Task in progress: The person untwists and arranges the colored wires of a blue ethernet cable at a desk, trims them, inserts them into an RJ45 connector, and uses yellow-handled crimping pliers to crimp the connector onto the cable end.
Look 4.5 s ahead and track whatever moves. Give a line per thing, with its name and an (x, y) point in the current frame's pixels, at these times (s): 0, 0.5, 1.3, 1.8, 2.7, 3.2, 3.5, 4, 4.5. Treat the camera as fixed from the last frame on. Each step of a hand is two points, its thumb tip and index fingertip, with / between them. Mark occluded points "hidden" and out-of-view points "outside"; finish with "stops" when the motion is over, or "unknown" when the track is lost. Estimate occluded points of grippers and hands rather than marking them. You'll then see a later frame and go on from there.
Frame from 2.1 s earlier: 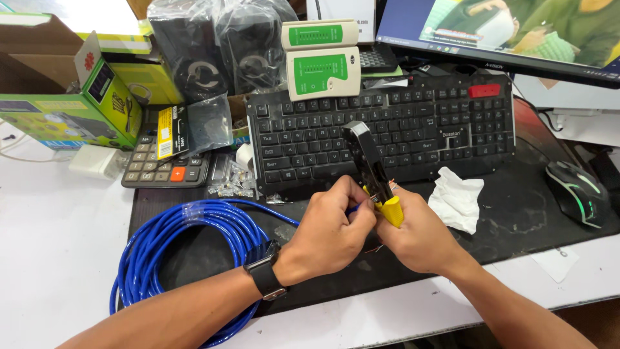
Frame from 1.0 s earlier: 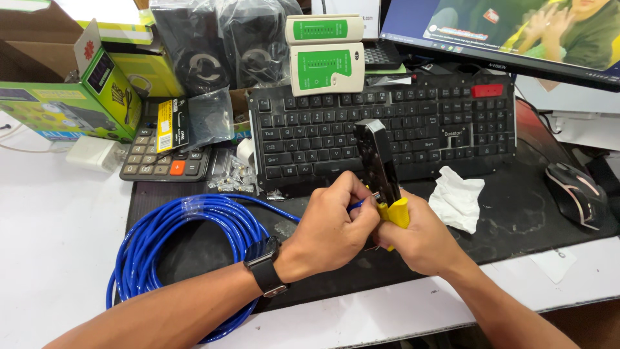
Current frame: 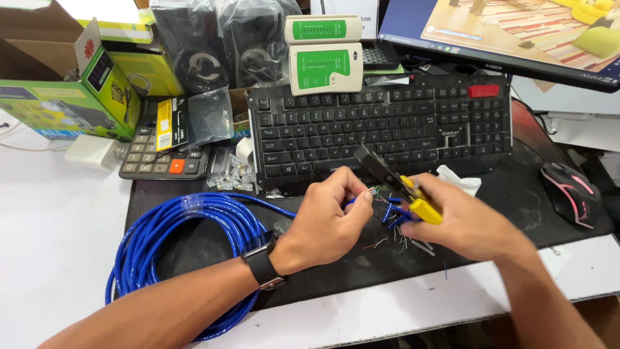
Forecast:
yellow-handled crimping pliers: (399, 186) (400, 232) stops
clear RJ45 connector: hidden hidden hidden (388, 173) (377, 187) (380, 191) stops
left hand: (370, 196)/(361, 201) (364, 187)/(358, 192) (366, 187)/(359, 192) (368, 191)/(361, 196) (369, 196)/(363, 198) (372, 198)/(363, 182) (372, 204)/(359, 188) (371, 208)/(359, 193) (364, 201)/(362, 186)
right hand: (403, 232)/(401, 197) (413, 269)/(395, 204) (360, 206)/(352, 200) (392, 177)/(381, 166) (390, 186)/(378, 177) (391, 190)/(382, 186) (390, 194)/(380, 187) (390, 197)/(376, 188) (390, 191)/(374, 181)

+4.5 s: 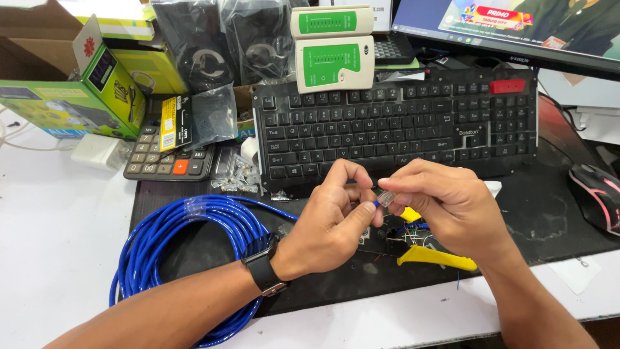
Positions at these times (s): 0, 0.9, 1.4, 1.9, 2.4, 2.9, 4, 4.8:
coiled blue ethernet cable: (193, 266) (193, 266) (192, 266) (193, 266) (192, 266) (203, 264) (220, 283) (215, 279)
clear RJ45 connector: (387, 198) (389, 193) (387, 192) (384, 191) (382, 192) hidden (335, 173) (315, 220)
left hand: (373, 204)/(371, 188) (382, 204)/(385, 211) (381, 203)/(389, 208) (378, 200)/(384, 205) (376, 199)/(381, 198) (370, 193)/(380, 194) (333, 164)/(344, 157) (313, 229)/(302, 226)
right hand: (401, 194)/(384, 184) (401, 192)/(386, 179) (398, 191)/(381, 177) (395, 192)/(379, 175) (392, 192)/(376, 176) (380, 201)/(368, 171) (354, 199)/(337, 208) (339, 226)/(334, 230)

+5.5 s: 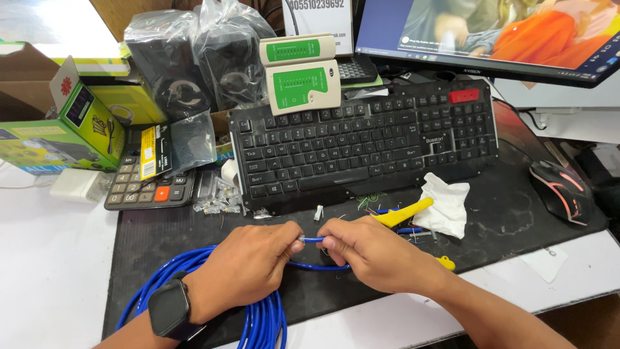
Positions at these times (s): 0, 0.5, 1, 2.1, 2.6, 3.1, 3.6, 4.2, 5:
coiled blue ethernet cable: (205, 301) (209, 307) (210, 308) (205, 307) (205, 315) (208, 309) stops
clear RJ45 connector: (299, 238) hidden hidden hidden (334, 177) (347, 202) (347, 200) (347, 202) (348, 205)
left hand: (298, 246)/(288, 244) (292, 253)/(294, 247) (288, 259)/(293, 248) (290, 251)/(286, 244) (325, 200)/(336, 159) (338, 207)/(355, 191) (338, 209)/(353, 183) (339, 212)/(353, 188) (340, 214)/(352, 189)
right hand: (324, 241)/(327, 250) (326, 246)/(323, 242) (324, 243)/(321, 242) (310, 234)/(310, 242) (353, 190)/(340, 202) (358, 208)/(339, 212) (363, 220)/(337, 218) (362, 222)/(342, 229) (360, 219)/(343, 225)

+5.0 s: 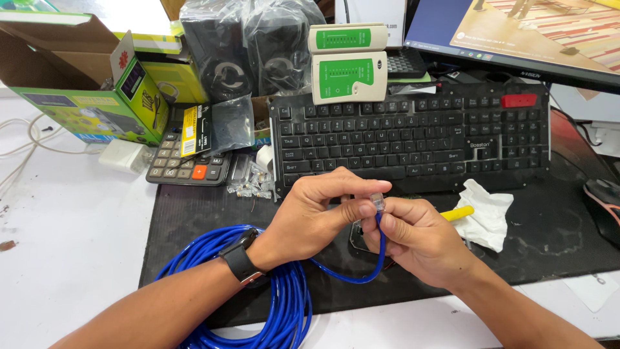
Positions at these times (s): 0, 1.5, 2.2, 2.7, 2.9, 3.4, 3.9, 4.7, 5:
coiled blue ethernet cable: (234, 288) (232, 282) (233, 288) (233, 292) (234, 293) (234, 293) (236, 299) (243, 306) (243, 306)
clear RJ45 connector: (378, 203) (382, 227) (376, 196) (401, 249) (404, 259) (388, 231) (361, 219) (376, 261) (376, 261)
left hand: (370, 211)/(384, 187) (378, 238)/(394, 216) (373, 209)/(383, 178) (391, 259)/(405, 237) (393, 266)/(406, 245) (379, 244)/(391, 218) (352, 214)/(350, 229) (328, 243)/(375, 251) (327, 244)/(376, 251)
right hand: (388, 218)/(369, 222) (386, 223)/(373, 216) (391, 225)/(371, 222) (398, 233)/(380, 230) (399, 236)/(383, 239) (405, 229)/(391, 221) (386, 228)/(384, 213) (396, 247)/(400, 248) (394, 252)/(399, 249)

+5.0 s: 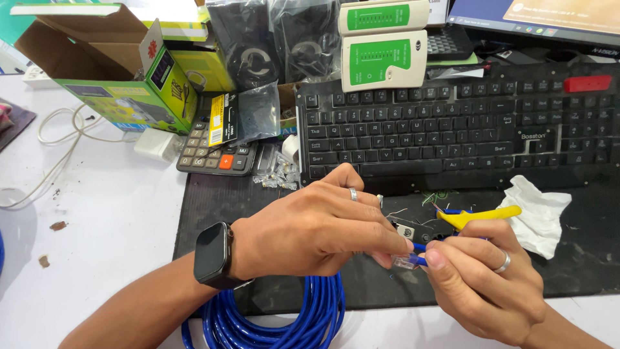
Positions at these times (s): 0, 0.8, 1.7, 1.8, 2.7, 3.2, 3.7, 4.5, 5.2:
coiled blue ethernet cable: (265, 296) (270, 262) (266, 251) (267, 258) (268, 282) (273, 283) (276, 281) stops
clear RJ45 connector: (403, 261) (362, 234) (349, 237) (354, 238) (382, 249) (402, 257) (406, 261) (375, 204) (377, 217)
left hand: (352, 240)/(404, 252) (355, 248)/(341, 239) (344, 243)/(335, 241) (345, 246)/(339, 243) (348, 253)/(346, 248) (387, 268)/(383, 245) (391, 295)/(391, 259) (366, 210)/(373, 193) (366, 222)/(376, 207)
right hand: (423, 251)/(429, 250) (394, 237)/(384, 224) (382, 247)/(373, 242) (385, 246)/(377, 243) (381, 247)/(376, 245) (419, 243)/(407, 239) (439, 245)/(419, 233) (414, 218)/(397, 212) (417, 229)/(401, 214)

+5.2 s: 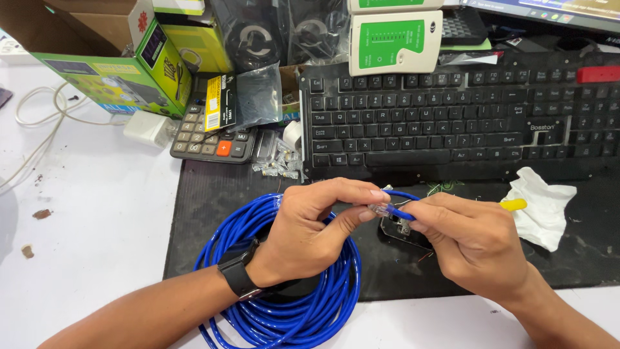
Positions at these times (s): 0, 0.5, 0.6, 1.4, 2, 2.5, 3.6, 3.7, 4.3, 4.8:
coiled blue ethernet cable: (279, 271) (277, 270) (275, 269) (267, 268) (270, 263) (264, 253) (257, 249) (257, 251) stops
yellow-handled crimping pliers: (448, 231) (448, 231) (448, 231) (448, 231) (448, 231) (448, 231) (443, 238) (440, 235) (453, 221) (456, 154)
clear RJ45 connector: (380, 208) (371, 200) (363, 197) hidden hidden (419, 199) (419, 199) (419, 199) hidden hidden
left hand: (370, 213)/(380, 199) (362, 202)/(369, 192) (351, 188)/(348, 189) (375, 176)/(371, 168) (413, 192)/(430, 185) (406, 197)/(423, 180) (383, 169)/(389, 167) (383, 164)/(392, 163) (379, 166)/(398, 132) (393, 179)/(406, 150)
right hand: (419, 221)/(405, 206) (407, 216)/(400, 210) (403, 214)/(400, 213) (437, 170)/(424, 178) (434, 183)/(432, 172) (434, 177)/(431, 167) (439, 266)/(437, 187) (453, 282)/(439, 197) (456, 253)/(439, 179) (501, 165)/(416, 158)

